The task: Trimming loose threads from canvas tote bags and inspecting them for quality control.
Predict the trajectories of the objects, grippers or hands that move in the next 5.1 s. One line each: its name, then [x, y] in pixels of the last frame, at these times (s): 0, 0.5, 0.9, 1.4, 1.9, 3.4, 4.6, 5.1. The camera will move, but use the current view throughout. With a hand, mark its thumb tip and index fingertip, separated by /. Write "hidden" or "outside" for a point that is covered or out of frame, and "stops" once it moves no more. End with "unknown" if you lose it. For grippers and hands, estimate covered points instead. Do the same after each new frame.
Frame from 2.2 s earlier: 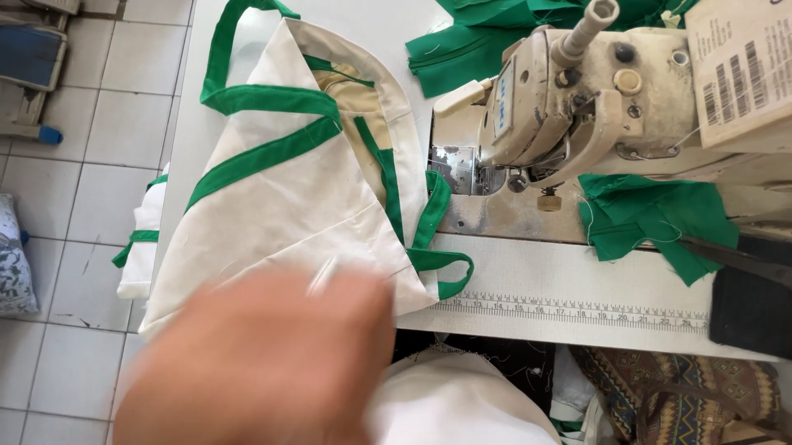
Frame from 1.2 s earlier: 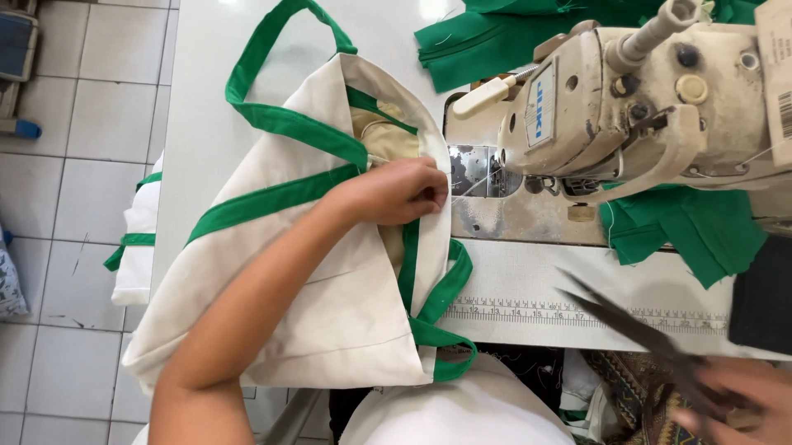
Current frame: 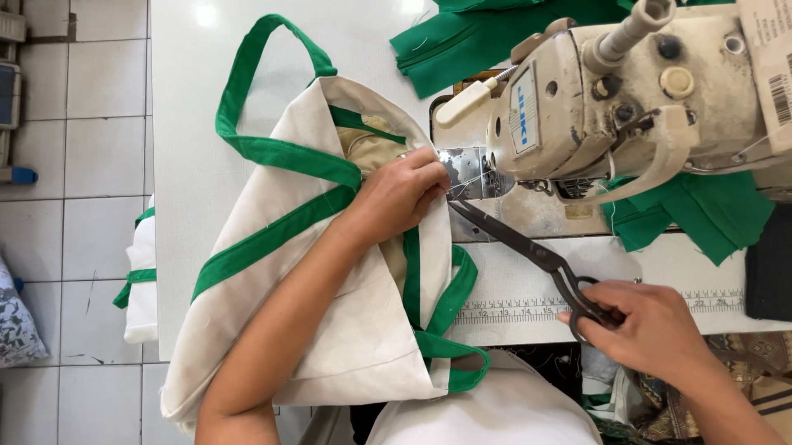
white canvas tote bag with green handles: [322, 253] [320, 254] [320, 256] [324, 252] [329, 255] [272, 286] [256, 290] [248, 297]
large black scissors: [547, 260] [539, 245] [548, 246] [624, 279] [601, 260] [466, 313] [409, 319] [265, 443]
left hand: [440, 184]/[441, 187] [441, 182]/[444, 185] [443, 180]/[443, 185] [432, 195]/[469, 182] [414, 202]/[401, 220] [374, 254]/[364, 249] [348, 263]/[337, 244] [339, 272]/[329, 257]
right hand: [568, 321]/[581, 308] [579, 309]/[586, 281] [589, 306]/[598, 286] [578, 346]/[591, 354] [553, 337]/[563, 353] [491, 370]/[512, 371] [482, 359]/[500, 353] [518, 361]/[512, 388]

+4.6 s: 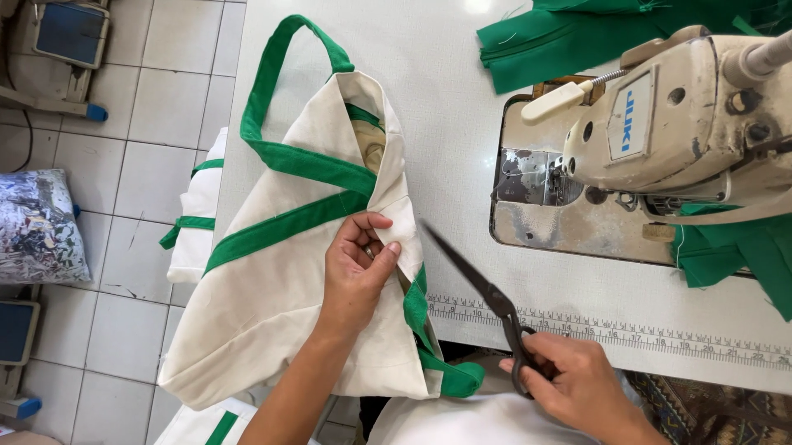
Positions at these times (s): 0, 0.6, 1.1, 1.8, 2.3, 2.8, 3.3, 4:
white canvas tote bag with green handles: [309, 253] [307, 257] [296, 259] [299, 255] [275, 244] [271, 255] [263, 257] [270, 267]
large black scissors: [499, 303] [479, 345] [517, 331] [554, 318] [530, 333] [495, 307] [502, 307] [473, 336]
left hand: [396, 245]/[387, 225] [386, 252]/[379, 236] [373, 251]/[358, 243] [386, 246]/[387, 215] [385, 225]/[373, 232] [374, 221]/[368, 225] [364, 256]/[377, 240] [371, 301]/[379, 288]
right hand: [509, 367]/[528, 364] [552, 375]/[538, 401] unknown

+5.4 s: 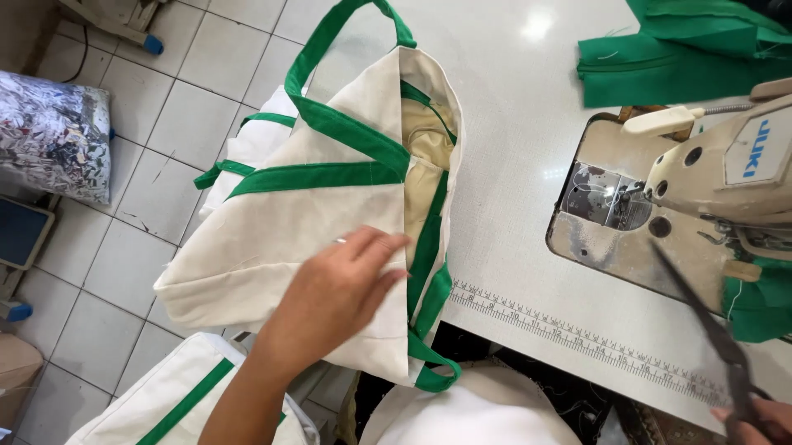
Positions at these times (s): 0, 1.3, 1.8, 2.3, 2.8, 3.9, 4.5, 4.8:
white canvas tote bag with green handles: [328, 222] [163, 142] outside [302, 108] [385, 235] [370, 248] [369, 251] [363, 258]
large black scissors: [726, 349] [783, 380] [783, 380] [783, 380] [783, 380] hidden hidden [569, 314]
left hand: [406, 280]/[415, 253] outside outside [94, 144]/outside [395, 234]/[381, 183] [392, 251]/[389, 247] [374, 261]/[371, 257] [372, 267]/[369, 262]
right hand: [714, 418]/[724, 397] [610, 142]/outside outside unknown

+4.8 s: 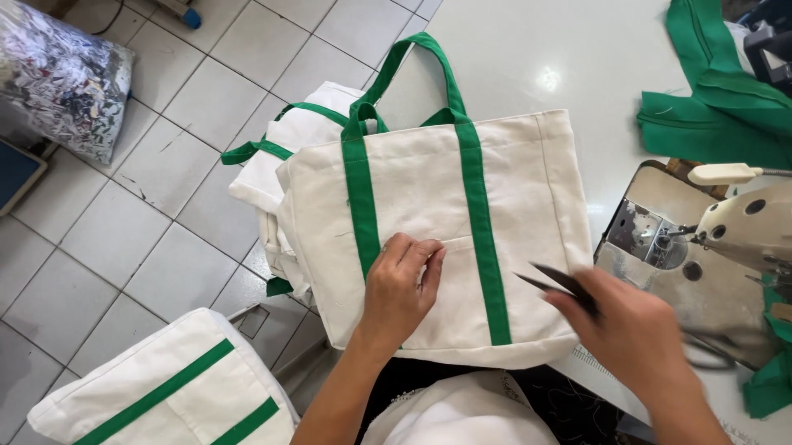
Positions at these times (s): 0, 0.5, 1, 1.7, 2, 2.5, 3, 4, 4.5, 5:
white canvas tote bag with green handles: [433, 241] [433, 241] [438, 248] [438, 247] [438, 247] [437, 248] [437, 246] [440, 247] [455, 16] [430, 158]
large black scissors: [631, 319] [576, 238] [454, 234] [605, 302] [664, 338] [635, 332] [475, 233] [666, 336] [719, 371] [732, 346]
left hand: [441, 251]/[439, 246] [372, 247]/[369, 235] [345, 236]/[346, 237] [236, 248]/[189, 229] [337, 205]/[334, 182] [341, 199]/[342, 199] [340, 203]/[341, 204] [338, 135]/[331, 137] [459, 7]/outside [442, 312]/[484, 287]
right hand: [552, 304]/[578, 295] [509, 214]/[523, 219] [392, 245]/[413, 233] [537, 289]/[558, 293] [655, 328]/[647, 350] [573, 313]/[565, 319] [401, 227]/[425, 224] [644, 328]/[652, 339] [698, 353]/[705, 384] [728, 362]/[741, 337]

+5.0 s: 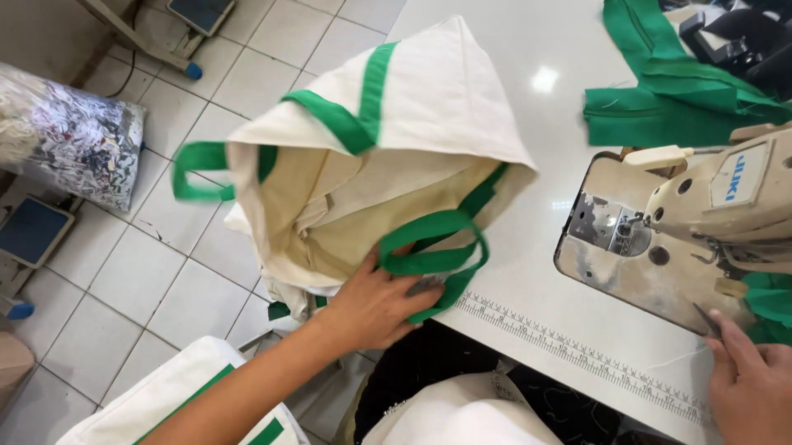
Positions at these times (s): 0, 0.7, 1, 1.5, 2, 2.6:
white canvas tote bag with green handles: [377, 173] [402, 176] [410, 169] [406, 178] [419, 165] [424, 167]
large black scissors: [713, 326] [765, 374] stops
left hand: [404, 317]/[437, 289] [471, 236]/[469, 228] [452, 200]/[483, 181] [479, 219]/[515, 171] [490, 179]/[505, 168] [490, 174]/[502, 178]
right hand: [712, 342]/[720, 316] [521, 293]/[499, 273] [495, 309]/[516, 307] [506, 259]/[521, 234] [498, 257]/[501, 232] [512, 236]/[509, 227]

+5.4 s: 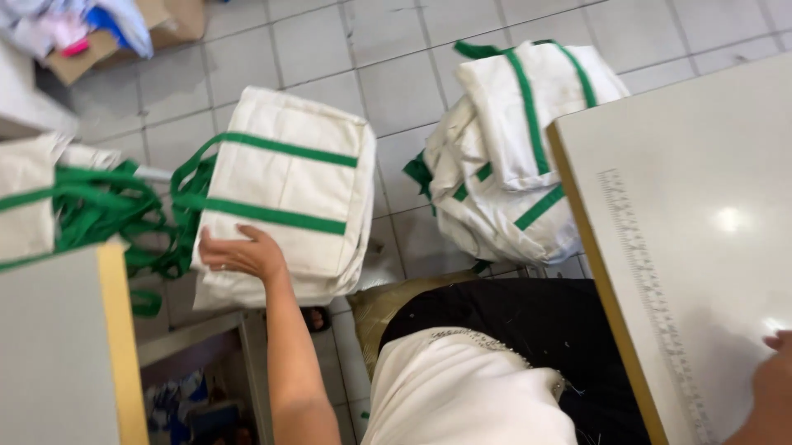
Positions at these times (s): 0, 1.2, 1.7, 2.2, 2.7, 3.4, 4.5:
white canvas tote bag with green handles: [538, 111] [538, 111] [557, 93] [584, 72] [593, 70] outside outside
left hand: [231, 227]/[210, 229] [392, 286]/[392, 246] [489, 92]/[462, 108] [532, 80]/[506, 65] [516, 39]/[499, 25] [659, 226]/[728, 202] [720, 31]/outside
right hand: [789, 339]/[774, 331] [708, 377]/[691, 369] [707, 386]/[693, 377] [702, 373]/[684, 376] [716, 375]/[692, 367] outside [710, 404]/[719, 386]

